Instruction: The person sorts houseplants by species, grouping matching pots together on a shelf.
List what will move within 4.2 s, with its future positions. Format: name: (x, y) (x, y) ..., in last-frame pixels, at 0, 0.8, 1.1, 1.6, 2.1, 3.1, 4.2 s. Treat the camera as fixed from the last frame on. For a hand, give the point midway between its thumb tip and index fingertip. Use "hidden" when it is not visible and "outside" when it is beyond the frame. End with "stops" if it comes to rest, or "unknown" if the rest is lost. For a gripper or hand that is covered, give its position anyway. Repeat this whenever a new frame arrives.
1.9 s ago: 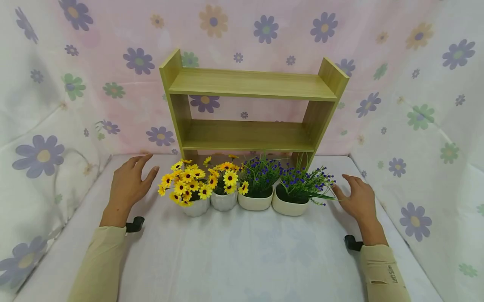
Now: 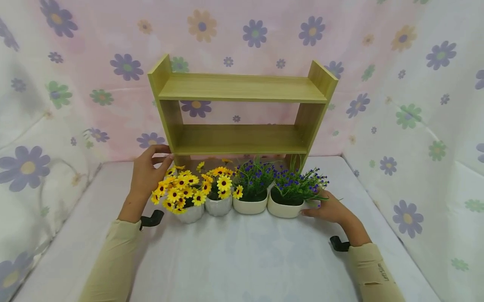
purple flowers in cream oval pot: (288, 195) (288, 195) (291, 194) (301, 185) (307, 170) (312, 127) (311, 67)
right hand: (296, 201) (289, 202) (293, 201) (307, 192) (310, 177) (316, 132) (312, 80)

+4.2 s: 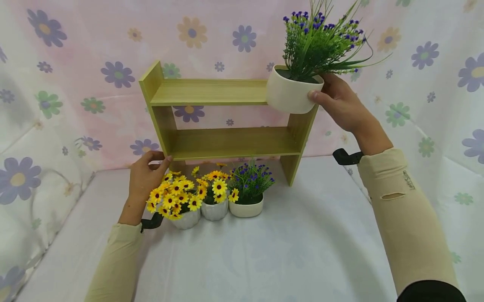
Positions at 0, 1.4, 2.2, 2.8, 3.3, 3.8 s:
purple flowers in cream oval pot: (300, 70) (290, 61) stops
right hand: (301, 82) (300, 68) (295, 75) (300, 95) (297, 127) (292, 153)

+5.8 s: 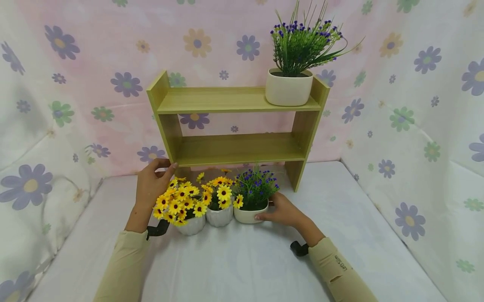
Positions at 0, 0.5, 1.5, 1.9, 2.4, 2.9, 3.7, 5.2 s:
purple flowers in cream oval pot: (252, 200) (252, 199) (261, 185) (262, 180) (260, 170) (254, 159) (238, 124) (206, 74)
right hand: (251, 203) (251, 203) (259, 189) (262, 183) (262, 175) (257, 162) (242, 127) (210, 84)

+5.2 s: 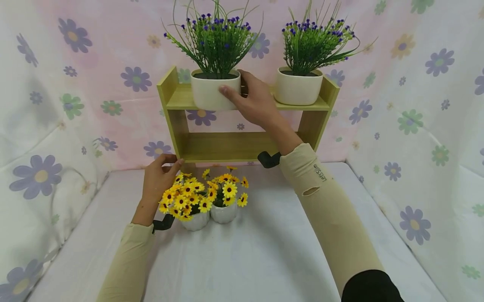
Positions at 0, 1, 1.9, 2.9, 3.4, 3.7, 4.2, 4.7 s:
purple flowers in cream oval pot: (216, 70) (200, 64) stops
right hand: (220, 81) (209, 85) (219, 89) (239, 133) (244, 160) (244, 167) (243, 175) (234, 194)

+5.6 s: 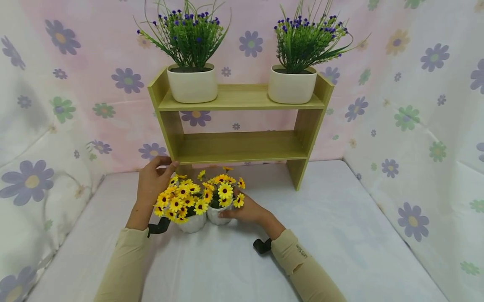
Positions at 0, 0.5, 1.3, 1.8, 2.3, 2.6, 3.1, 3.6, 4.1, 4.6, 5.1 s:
yellow daisies in white ribbed pot: (221, 201) (220, 201) (228, 193) (233, 183) (241, 172) (251, 162) (269, 147) (278, 141) (282, 137) (286, 136) (285, 136)
right hand: (214, 200) (213, 202) (223, 193) (228, 184) (237, 176) (247, 166) (264, 150) (274, 145) (279, 143) stops

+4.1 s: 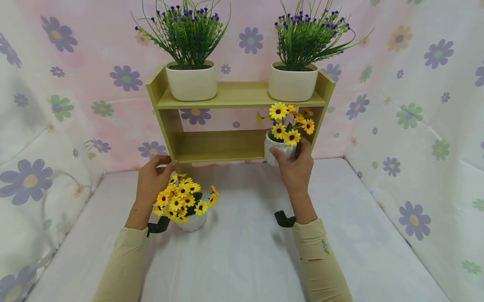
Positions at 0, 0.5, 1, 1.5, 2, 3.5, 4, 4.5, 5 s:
right hand: (280, 142) (282, 140) (281, 143) (283, 142) (283, 145) (214, 187) (197, 206) (188, 209) (179, 207)

